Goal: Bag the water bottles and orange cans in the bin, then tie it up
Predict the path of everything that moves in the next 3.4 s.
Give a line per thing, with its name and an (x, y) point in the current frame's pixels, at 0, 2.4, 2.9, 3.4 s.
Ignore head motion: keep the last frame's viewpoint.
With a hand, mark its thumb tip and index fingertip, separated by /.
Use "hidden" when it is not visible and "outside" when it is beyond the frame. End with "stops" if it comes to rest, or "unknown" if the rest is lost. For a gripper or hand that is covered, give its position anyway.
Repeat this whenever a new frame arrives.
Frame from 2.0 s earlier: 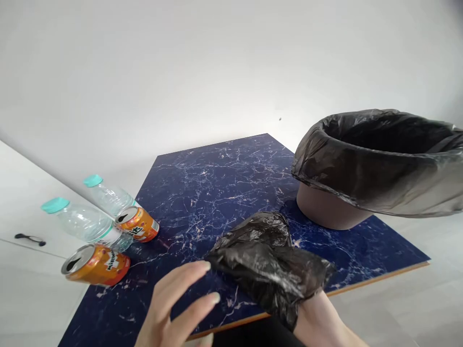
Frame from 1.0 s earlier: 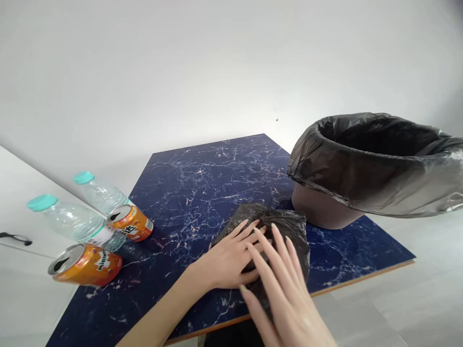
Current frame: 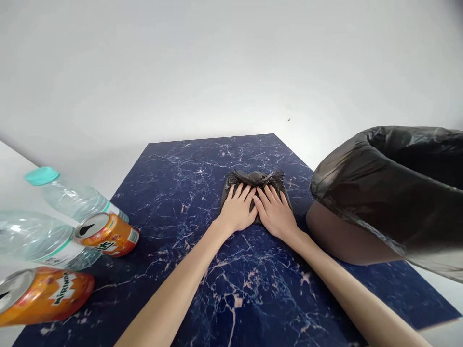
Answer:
spare black plastic bag: (255, 188) (288, 178) stops
small taupe waste bin: (376, 212) (370, 217) (294, 251) (217, 208)
black bin liner: (398, 193) (399, 198) (300, 231) (222, 199)
left hand: (257, 205)/(256, 189) (275, 261)/(275, 234) (242, 300)/(224, 222) (212, 246)/(216, 232)
right hand: (257, 199)/(258, 188) (394, 241)/(387, 241) unknown

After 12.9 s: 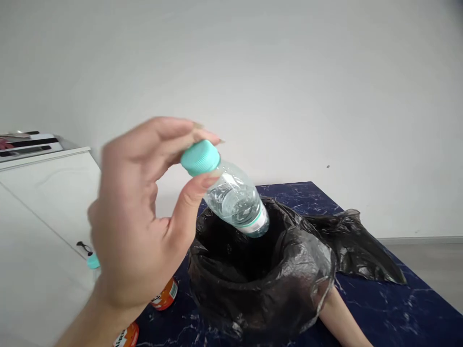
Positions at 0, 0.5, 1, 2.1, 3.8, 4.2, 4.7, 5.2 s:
black bin liner: (261, 270) (264, 277) (262, 274) (259, 261) (258, 259) (256, 270) stops
clear water bottle with teal cap: (233, 197) (252, 233) (252, 223) (251, 259) stops
clear water bottle with teal cap: (95, 264) (95, 264) (95, 264) (95, 264) (180, 199) (215, 209) (245, 218) (241, 229)
left hand: (206, 168)/(196, 120) (259, 201)/(267, 178) (259, 199)/(265, 172) (173, 216)/(172, 203) (171, 206)/(146, 151) unknown
right hand: (302, 287)/(297, 290) (303, 288)/(301, 299) (303, 289)/(305, 302) (299, 286)/(301, 301) (294, 237)/(290, 237) (350, 187)/(339, 164) (266, 212)/(261, 197) (270, 206)/(262, 196)

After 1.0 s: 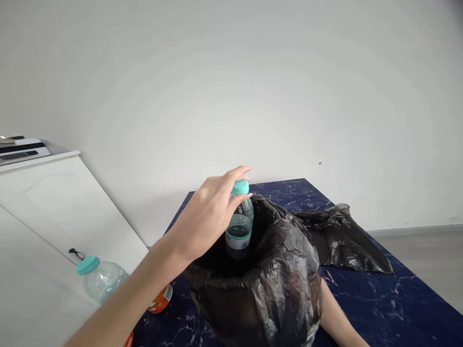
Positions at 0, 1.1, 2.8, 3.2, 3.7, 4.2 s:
black bin liner: (255, 273) (252, 260) (250, 258) (248, 269) stops
clear water bottle with teal cap: (239, 222) (238, 257) stops
clear water bottle with teal cap: (104, 280) (104, 280) (156, 203) (197, 211) (230, 218) (231, 229)
left hand: (247, 198)/(252, 172) (161, 219)/(161, 206) (150, 209)/(117, 154) unknown
right hand: (296, 285)/(297, 298) (292, 282)/(294, 297) (285, 234)/(281, 235) (330, 182)/(321, 161) (253, 211)/(251, 196) (257, 204)/(252, 195)

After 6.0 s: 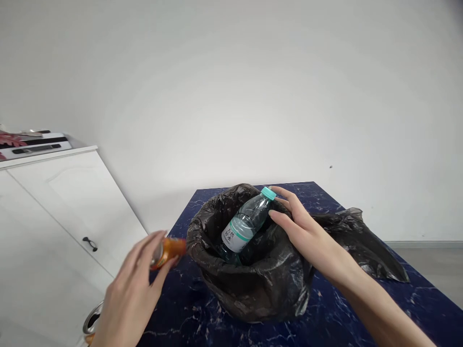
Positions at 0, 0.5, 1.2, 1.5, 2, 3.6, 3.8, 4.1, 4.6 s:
orange soda can: (169, 253) (198, 244) hidden hidden (251, 250) (230, 258) stops
orange soda can: (94, 325) hidden hidden hidden hidden hidden (160, 230) (232, 213) (245, 235)

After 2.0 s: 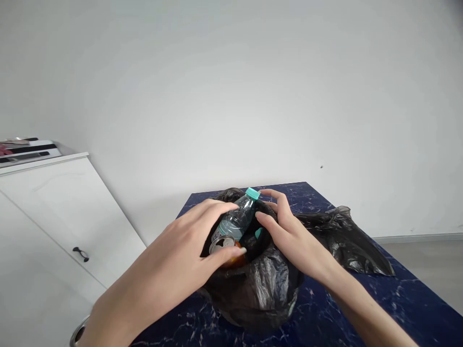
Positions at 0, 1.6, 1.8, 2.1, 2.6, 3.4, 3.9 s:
black bin liner: (250, 272) (250, 272) (250, 272) (250, 272) (250, 272) (249, 268) (236, 247)
orange soda can: (228, 254) (215, 263) stops
orange soda can: hidden hidden (149, 238) (221, 218) (235, 239) (237, 246) (237, 246)
right hand: (257, 210)/(258, 196) (255, 212)/(258, 198) (256, 212)/(257, 198) (256, 212)/(256, 197) (256, 207)/(256, 198) (271, 208)/(264, 207) (292, 192)/(299, 171)

